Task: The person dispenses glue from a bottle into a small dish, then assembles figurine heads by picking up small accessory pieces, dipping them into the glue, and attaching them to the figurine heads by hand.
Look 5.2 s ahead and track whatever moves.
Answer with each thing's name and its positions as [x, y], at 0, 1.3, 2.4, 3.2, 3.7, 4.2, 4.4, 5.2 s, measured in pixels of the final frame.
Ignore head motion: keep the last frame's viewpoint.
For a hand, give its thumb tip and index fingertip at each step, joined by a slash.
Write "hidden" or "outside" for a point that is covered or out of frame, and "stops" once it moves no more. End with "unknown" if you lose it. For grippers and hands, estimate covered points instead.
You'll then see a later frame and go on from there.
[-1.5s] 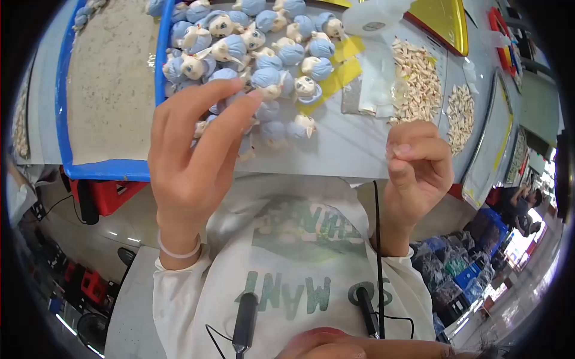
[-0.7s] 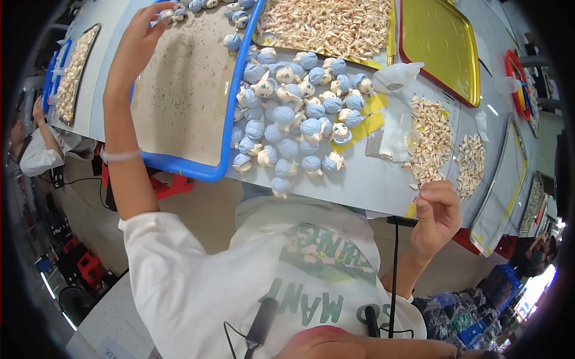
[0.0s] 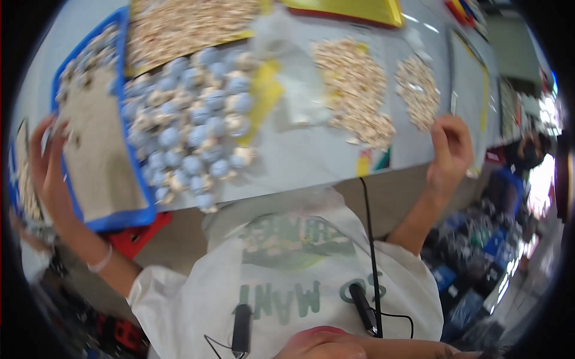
blue-haired figurine head: [56, 127] [125, 210] [235, 220] [263, 209] [271, 199] [276, 204] [277, 205] [287, 228]
small cream ear piece: hidden hidden [386, 103] [315, 100] [316, 205] [353, 187] [351, 203] [298, 225]
left hand: [56, 139]/[53, 120] [124, 228]/[110, 204] [235, 243]/[219, 203] [260, 245]/[264, 190] [273, 222]/[267, 178] [274, 223]/[278, 182] [280, 225]/[277, 183] [289, 225]/[285, 208]
right hand: [433, 127]/[439, 124] [425, 105]/[426, 99] [391, 102]/[392, 96] [327, 86]/[328, 77] [315, 198]/[325, 185] [351, 187]/[362, 181] [348, 197]/[360, 191] [305, 216]/[310, 218]

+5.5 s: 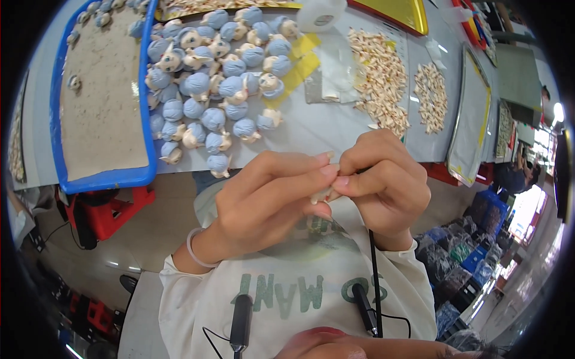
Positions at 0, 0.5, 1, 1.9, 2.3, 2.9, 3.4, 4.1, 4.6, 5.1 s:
blue-haired figurine head: [75, 83] [75, 83] [69, 94] [195, 148] [248, 156] [275, 175] [285, 170] [307, 157] [315, 172] [285, 143]
small cream ear piece: hidden hidden hidden hidden hidden [412, 78] [356, 81] [365, 141] [328, 176] hidden
left hand: [322, 205]/[326, 169] [227, 97]/[232, 64] [80, 86]/[76, 86] [208, 174]/[183, 141] [260, 179]/[243, 144] [281, 202]/[277, 158] [290, 201]/[290, 151] [311, 188]/[310, 134] [314, 190]/[310, 157] [273, 150]/[278, 130]
right hand: [335, 187]/[346, 181] [352, 166]/[357, 154] [408, 138]/[412, 131] [433, 80]/[435, 78] [447, 106]/[450, 99] [412, 82]/[417, 71] [370, 79]/[369, 67] [358, 140]/[378, 123] [323, 173]/[344, 167] [326, 162]/[352, 148]

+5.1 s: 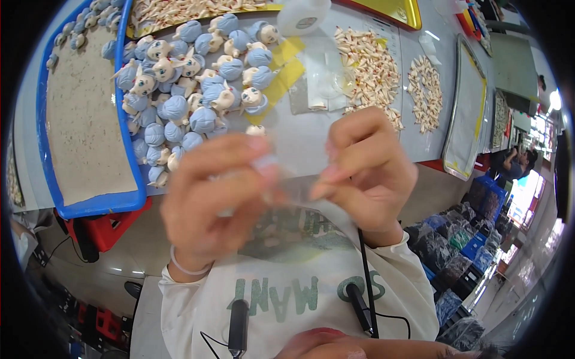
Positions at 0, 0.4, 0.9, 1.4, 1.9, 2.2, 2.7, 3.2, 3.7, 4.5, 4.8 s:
blue-haired figurine head: [267, 168] [175, 101] hidden hidden hidden hidden hidden hidden hidden hidden hidden
blue-haired figurine head: [144, 84] [144, 79] [145, 73] [141, 94] [267, 197] [281, 198] [283, 190] [287, 179] [295, 175] [310, 190] [406, 156]
small cream ear piece: hidden hidden hidden hidden hidden [391, 81] [347, 84] [342, 75] [329, 179] [330, 185] hidden
left hand: [256, 173]/[257, 159] [181, 116]/[177, 81] [143, 85]/[140, 60] [144, 112]/[127, 86] [277, 236]/[245, 190] [293, 224]/[285, 177] [291, 219]/[290, 169] [291, 212]/[292, 152] [303, 204]/[292, 149] [322, 218]/[312, 167] [331, 208]/[341, 179]
right hand: [312, 184]/[337, 171] [359, 138]/[371, 125] [401, 127]/[413, 119] [426, 105]/[432, 99] [395, 87]/[400, 82] [400, 85]/[404, 74] [361, 77]/[356, 67] [357, 74]/[355, 66] [328, 184]/[343, 164] [324, 197]/[346, 163] [338, 202]/[340, 130]

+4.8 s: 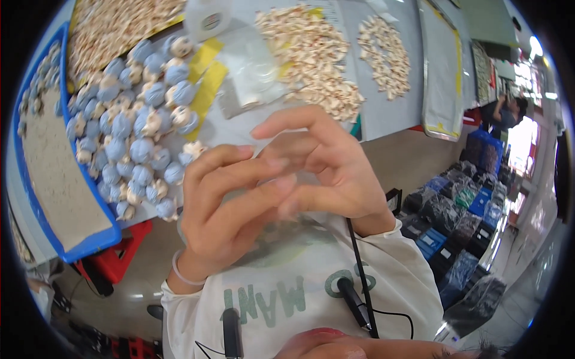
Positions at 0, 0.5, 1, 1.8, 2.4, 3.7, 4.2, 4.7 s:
blue-haired figurine head: [367, 134] [444, 91] [434, 93] stops
white plastic glue bottle: [208, 16] [208, 16] [212, 11] [343, 74] [344, 75] [352, 79] stops
left hand: [285, 211]/[279, 182] [153, 151]/[157, 117] [159, 137]/[150, 114] [204, 62]/[220, 32] [238, 20]/[250, 24] unknown
right hand: [282, 208]/[267, 127] [435, 81]/[439, 73] [220, 14]/outside [343, 79]/[340, 54] [330, 85]/[337, 56] [333, 91]/[347, 61] [333, 90]/[350, 62] [341, 84]/[353, 56]

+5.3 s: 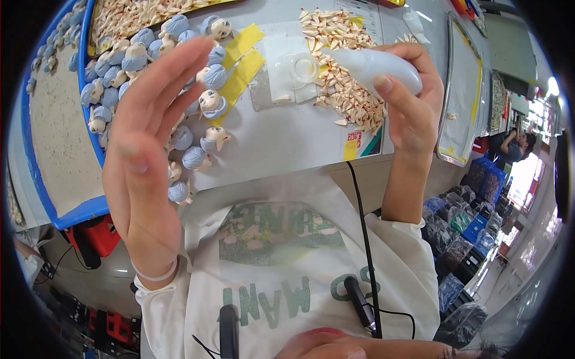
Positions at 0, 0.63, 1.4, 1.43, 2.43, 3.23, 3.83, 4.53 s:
blue-haired figurine head: [212, 103] [212, 103] [212, 103] [212, 103] [241, 104] [224, 181] [152, 161] [178, 168]
white plastic glue bottle: [382, 72] [335, 7] outside stops
small cream ear piece: hidden hidden hidden hidden hidden [365, 77] [363, 69] [311, 66]
left hand: [95, 160]/[181, 47] [105, 186]/[137, 121] [206, 132]/[201, 105] [204, 133]/[198, 106] [209, 123]/[197, 95] [202, 210]/[198, 159] [175, 184]/[203, 142] [227, 210]/[212, 149]
right hand: [378, 77]/[388, 51] [347, 8]/outside outside outside [346, 86]/[353, 84] [373, 79]/[371, 71] [371, 72]/[374, 60] [326, 65]/[327, 54]

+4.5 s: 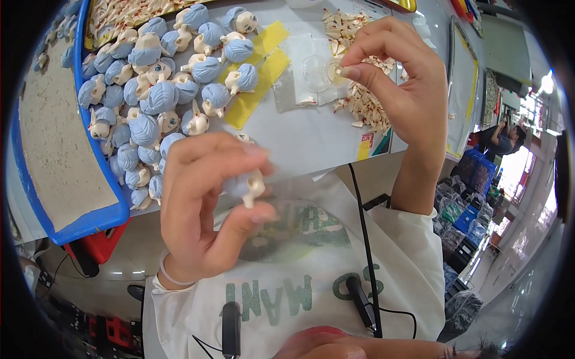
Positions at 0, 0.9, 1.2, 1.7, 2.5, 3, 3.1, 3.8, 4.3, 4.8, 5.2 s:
blue-haired figurine head: [245, 184] [296, 186] [287, 190] [252, 177] hidden hidden hidden hidden hidden hidden hidden
blue-haired figurine head: [162, 97] [162, 97] [162, 97] [162, 97] [145, 94] [264, 188] [281, 191] [306, 204] [346, 193] [457, 132] [465, 129]
blue-haired figurine head: [144, 129] [144, 129] [144, 129] [144, 129] [144, 129] [144, 129] [144, 129] [144, 129] [144, 129] [143, 139] [160, 158]
small cream ear piece: [339, 71] [327, 197] [336, 192] [374, 156] [385, 139] [378, 150] [371, 160] [322, 200] hidden hidden hidden
left hand: [268, 218]/[251, 155] [305, 217]/[297, 163] [299, 221]/[285, 167] [262, 197]/[246, 156] [156, 100]/[134, 68] [230, 204]/[246, 137] [267, 215]/[260, 136] [308, 228]/[292, 176] [313, 205]/[328, 182] [140, 149]/[135, 120] [142, 175]/[142, 134]
right hand: [353, 71]/[356, 61] [329, 207]/[341, 185] [339, 203]/[350, 177] [376, 160]/[384, 148] [388, 144]/[398, 135] [383, 154]/[391, 141] [373, 161]/[384, 148] [309, 209]/[338, 194] [340, 214]/[349, 144] [452, 126]/[459, 120] [419, 91]/[422, 79]

